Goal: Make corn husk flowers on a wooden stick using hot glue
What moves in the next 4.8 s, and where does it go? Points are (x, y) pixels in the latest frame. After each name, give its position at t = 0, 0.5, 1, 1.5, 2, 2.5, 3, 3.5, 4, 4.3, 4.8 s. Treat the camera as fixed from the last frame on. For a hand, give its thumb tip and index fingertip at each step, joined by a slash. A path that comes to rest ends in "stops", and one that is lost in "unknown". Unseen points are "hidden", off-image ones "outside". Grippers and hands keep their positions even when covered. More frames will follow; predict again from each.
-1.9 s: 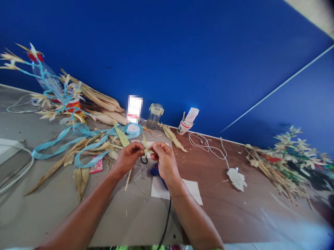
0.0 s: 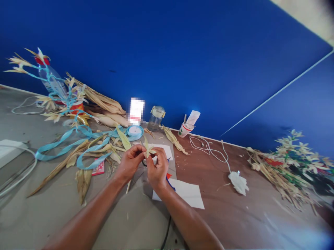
left hand: (148, 154)/(145, 152) (144, 150)/(144, 147) (144, 149)/(142, 150) (144, 149)/(142, 150) (145, 149)/(143, 149) (145, 149)/(144, 151) (145, 150)/(142, 151) (143, 149)/(141, 152) (147, 154)/(144, 156) stops
right hand: (149, 154)/(148, 154) (150, 153)/(149, 155) (148, 155)/(145, 156) (148, 155)/(146, 156) (150, 154)/(147, 154) (149, 154)/(147, 153) (147, 155)/(146, 154) (145, 158)/(145, 152) (151, 149)/(150, 147) (148, 153)/(148, 154) (149, 155)/(149, 157)

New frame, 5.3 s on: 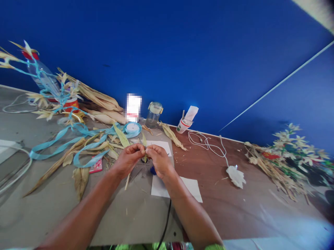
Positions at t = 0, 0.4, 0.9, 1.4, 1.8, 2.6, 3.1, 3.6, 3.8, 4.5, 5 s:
small corn husk flower: (145, 152) (147, 152) (153, 149) (149, 150) (149, 150) (143, 144) (143, 143) (142, 146) (144, 150) stops
left hand: (147, 152)/(144, 153) (144, 151)/(143, 153) (140, 145)/(138, 141) (148, 152)/(149, 151) (149, 153)/(150, 155) (142, 146)/(141, 147) (143, 148)/(142, 147) (142, 145)/(142, 147) (143, 146)/(142, 148) (145, 150)/(143, 150) (144, 149)/(142, 150)
right hand: (147, 150)/(147, 154) (149, 148)/(151, 151) (155, 145)/(155, 148) (152, 145)/(154, 146) (153, 144)/(155, 147) (153, 150)/(150, 151) (150, 155)/(149, 156) (150, 148)/(150, 150) (148, 151)/(148, 152) (148, 152)/(148, 143) (152, 149)/(151, 143)

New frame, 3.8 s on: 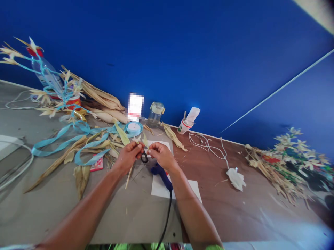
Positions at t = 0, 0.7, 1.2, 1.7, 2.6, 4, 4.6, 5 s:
right hand: (150, 151)/(150, 151) (149, 152)/(150, 143) (153, 148)/(153, 143) (150, 149)/(147, 151) (150, 149)/(147, 151) (150, 150)/(148, 151) (151, 147)/(147, 147) (149, 148)/(149, 150)

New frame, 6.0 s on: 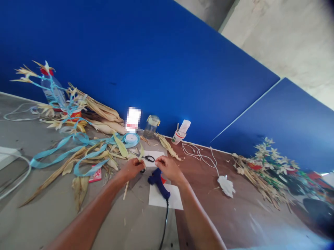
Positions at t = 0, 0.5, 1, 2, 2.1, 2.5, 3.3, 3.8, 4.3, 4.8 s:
blue hot glue gun: (156, 178) (156, 178) (156, 178) (156, 178) (156, 178) (156, 178) (156, 178) (157, 176) (168, 162) (169, 160)
translucent glue stick: hidden hidden hidden hidden hidden hidden (145, 153) (127, 153) (124, 156) (134, 170)
left hand: (146, 165)/(142, 169) (140, 169)/(141, 173) (143, 167)/(142, 173) (145, 170)/(150, 162) (144, 167)/(148, 158) (141, 166)/(148, 156) (146, 156)/(146, 156) (147, 157)/(146, 158) (144, 158)/(144, 157) (151, 166)/(154, 165)
right hand: (157, 163)/(155, 164) (146, 154)/(145, 157) (140, 139)/(139, 142) (89, 90)/(87, 88) (89, 89)/(91, 86) (83, 90)/(80, 93) (152, 127)/(150, 131) (157, 190)/(161, 178) (165, 172)/(166, 166) (165, 168)/(169, 162)

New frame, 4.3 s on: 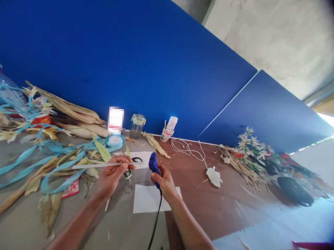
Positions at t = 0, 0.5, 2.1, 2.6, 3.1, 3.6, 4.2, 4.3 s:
blue hot glue gun: (154, 165) (155, 163) (151, 165) (152, 165) (146, 168) (155, 168) (149, 163) (149, 162)
translucent glue stick: (102, 165) (113, 180) (121, 196) (158, 201) (184, 212) (184, 204) (179, 193) (179, 192)
left hand: (127, 164)/(127, 163) (134, 172)/(137, 170) (138, 178)/(142, 175) (142, 185)/(149, 176) (145, 178)/(151, 171) (151, 184)/(154, 180) (147, 178)/(150, 173) (147, 178)/(150, 175)
right hand: (152, 175)/(154, 167) (152, 170)/(156, 163) (147, 177)/(152, 165) (150, 177)/(151, 170) (145, 182)/(144, 171) (152, 179)/(147, 175) (162, 172)/(161, 169) (163, 173)/(161, 175)

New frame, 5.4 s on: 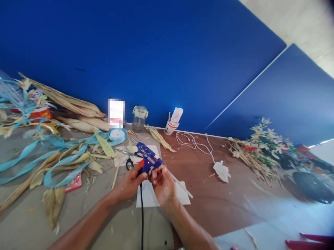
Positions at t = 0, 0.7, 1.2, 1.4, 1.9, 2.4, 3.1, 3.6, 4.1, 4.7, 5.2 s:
small corn husk flower: (129, 162) (129, 162) (129, 162) (129, 162) (129, 162) (129, 162) (129, 162) (129, 162) (125, 163) (121, 164) (125, 166)
blue hot glue gun: (149, 158) (151, 160) (151, 160) (151, 161) (160, 167) (163, 163) (165, 164) (163, 165) (163, 165) (158, 166) (162, 166)
translucent glue stick: (178, 183) (184, 193) (185, 193) (181, 190) (180, 200) (193, 199) (195, 201) (192, 200) (192, 198) (189, 191) (183, 188)
left hand: (148, 174)/(152, 171) (149, 176)/(153, 173) (149, 177)/(152, 176) (150, 176)/(155, 168) (153, 187)/(159, 180) (120, 160)/(116, 165) (125, 173)/(127, 175) (127, 163)/(125, 165) unknown
right hand: (164, 168)/(160, 173) (164, 170)/(161, 179) (165, 170)/(159, 180) (159, 175)/(154, 179) (150, 174)/(148, 168) (155, 171)/(154, 162) (156, 172)/(155, 163) (155, 173)/(153, 164) (155, 174)/(153, 165) (152, 176)/(150, 165) (157, 174)/(151, 168)

